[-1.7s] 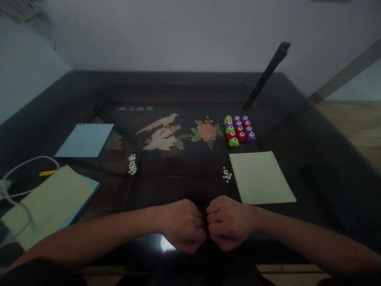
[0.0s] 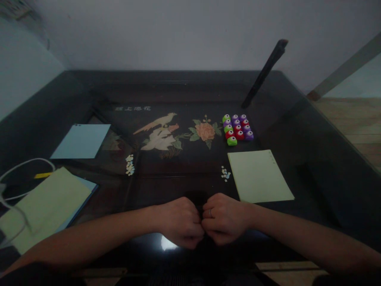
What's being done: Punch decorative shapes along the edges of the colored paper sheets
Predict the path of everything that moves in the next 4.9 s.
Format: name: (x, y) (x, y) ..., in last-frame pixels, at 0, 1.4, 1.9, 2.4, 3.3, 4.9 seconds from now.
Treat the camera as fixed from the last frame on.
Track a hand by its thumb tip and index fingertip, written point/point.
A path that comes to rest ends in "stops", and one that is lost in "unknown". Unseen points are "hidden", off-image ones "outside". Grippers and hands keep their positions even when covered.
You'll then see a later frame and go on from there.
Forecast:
light green punched paper sheet: (260, 175) (260, 175) (260, 175) (260, 175) (258, 174) (249, 174)
stack of light green paper: (260, 176) (260, 176) (260, 176) (260, 176) (258, 175) (249, 173)
left hand: (200, 237)/(190, 239) (197, 237)/(192, 237) (199, 237)/(191, 237) (199, 235)/(192, 236) (259, 227)/(262, 200) (209, 178)/(204, 148)
right hand: (207, 232)/(211, 231) (207, 231)/(211, 230) (207, 231)/(211, 231) (207, 230)/(211, 228) (259, 148)/(257, 149) unknown

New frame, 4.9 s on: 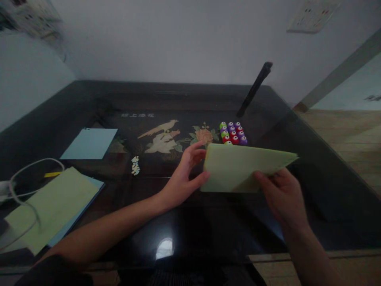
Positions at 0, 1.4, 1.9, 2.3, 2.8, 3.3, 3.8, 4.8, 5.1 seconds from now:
light green punched paper sheet: (241, 168) (201, 184) (202, 185) (199, 187) (198, 184) (191, 175) (192, 174) (193, 177) (193, 179)
stack of light green paper: (241, 167) (201, 182) (202, 185) (199, 186) (198, 181) (191, 175) (192, 174) (193, 177) (193, 180)
left hand: (209, 173)/(204, 147) (173, 173)/(176, 173) (181, 186)/(176, 179) (180, 189)/(179, 188) (179, 188)/(178, 181) (179, 184)/(178, 172) (181, 182)/(178, 169) (173, 192)/(169, 170) (169, 192)/(170, 171)

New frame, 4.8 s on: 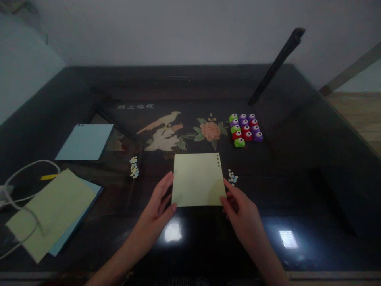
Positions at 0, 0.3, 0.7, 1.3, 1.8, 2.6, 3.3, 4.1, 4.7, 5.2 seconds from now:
bunch of colorful craft punches: (245, 130) (245, 130) (245, 130) (234, 126) (209, 129) (209, 126) (207, 121) (206, 123) (205, 125) (202, 127)
left hand: (176, 201)/(171, 174) (172, 199)/(173, 175) (228, 157)/(236, 143) (222, 137)/(230, 117) (207, 131)/(205, 113) (196, 127)/(203, 115) (196, 130)/(200, 121) (205, 131)/(203, 118) (206, 136)/(203, 109) (198, 113)/(203, 109)
right hand: (224, 197)/(222, 181) (231, 195)/(227, 182) (258, 127)/(259, 120) (238, 120)/(234, 111) (209, 116)/(205, 110) (207, 143)/(210, 126) (214, 126)/(207, 115) (218, 98)/(213, 98) (205, 106)/(197, 108) (200, 142)/(203, 114)

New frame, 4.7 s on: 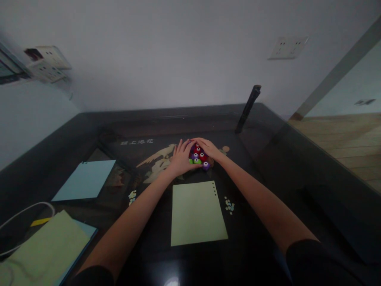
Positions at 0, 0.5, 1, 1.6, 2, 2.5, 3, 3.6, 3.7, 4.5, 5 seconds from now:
bunch of colorful craft punches: (199, 156) (197, 158) (195, 157) (195, 156) (195, 158) (195, 157) (194, 158) stops
purple craft punch: hidden hidden hidden hidden (204, 163) (206, 164) (198, 139) (190, 142) (188, 141) (187, 148) (187, 149)
left hand: (201, 166)/(195, 143) (192, 146)/(196, 142) (189, 152)/(193, 146) (188, 155)/(191, 142) (184, 153)/(189, 144) (186, 163)/(185, 161) (185, 159)/(184, 159) (189, 164)/(187, 161) (189, 164)/(187, 161) (189, 153)/(190, 147) (187, 153)/(191, 146)
right hand: (197, 140)/(191, 141) (195, 172)/(196, 146) (194, 169)/(193, 148) (191, 168)/(192, 146) (203, 165)/(197, 160) (206, 167)/(201, 161) (197, 144)/(195, 138) (191, 145)/(187, 140) (189, 144)/(185, 140) (195, 145)/(191, 148) (216, 160)/(211, 159)

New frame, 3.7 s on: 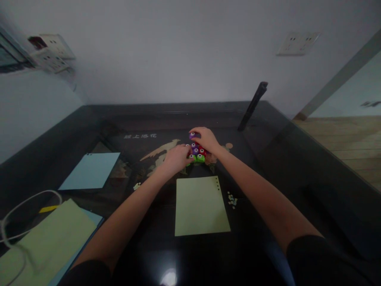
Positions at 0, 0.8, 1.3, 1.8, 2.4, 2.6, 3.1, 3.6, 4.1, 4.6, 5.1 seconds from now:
purple craft punch: (192, 136) (192, 143) stops
left hand: (193, 158)/(191, 155) (193, 148)/(195, 142) (193, 147)/(197, 140) outside outside outside outside outside outside outside outside
right hand: (193, 140)/(189, 135) (199, 140)/(196, 143) (221, 155)/(216, 154) outside/(237, 285) outside outside/(224, 285) outside/(222, 282) outside/(223, 285) stops

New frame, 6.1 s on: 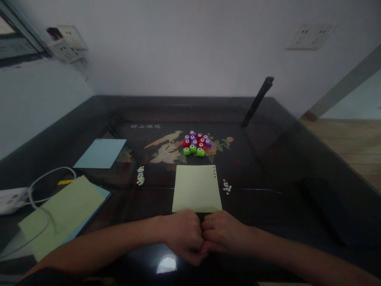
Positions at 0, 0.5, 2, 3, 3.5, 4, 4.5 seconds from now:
light green punched paper sheet: (196, 188) (196, 188) (198, 189) (201, 182) (199, 184) (195, 178) (196, 179)
left hand: (202, 255)/(190, 250) (205, 231)/(196, 234) (183, 182)/(185, 166) (184, 172)/(182, 171) (188, 177)/(180, 186) (185, 173)/(177, 180) (186, 174)/(182, 179)
right hand: (198, 253)/(208, 247) (203, 230)/(209, 230) (211, 181)/(211, 165) (218, 173)/(214, 163) (214, 173)/(213, 167) (214, 145)/(213, 146) (200, 147)/(201, 146)

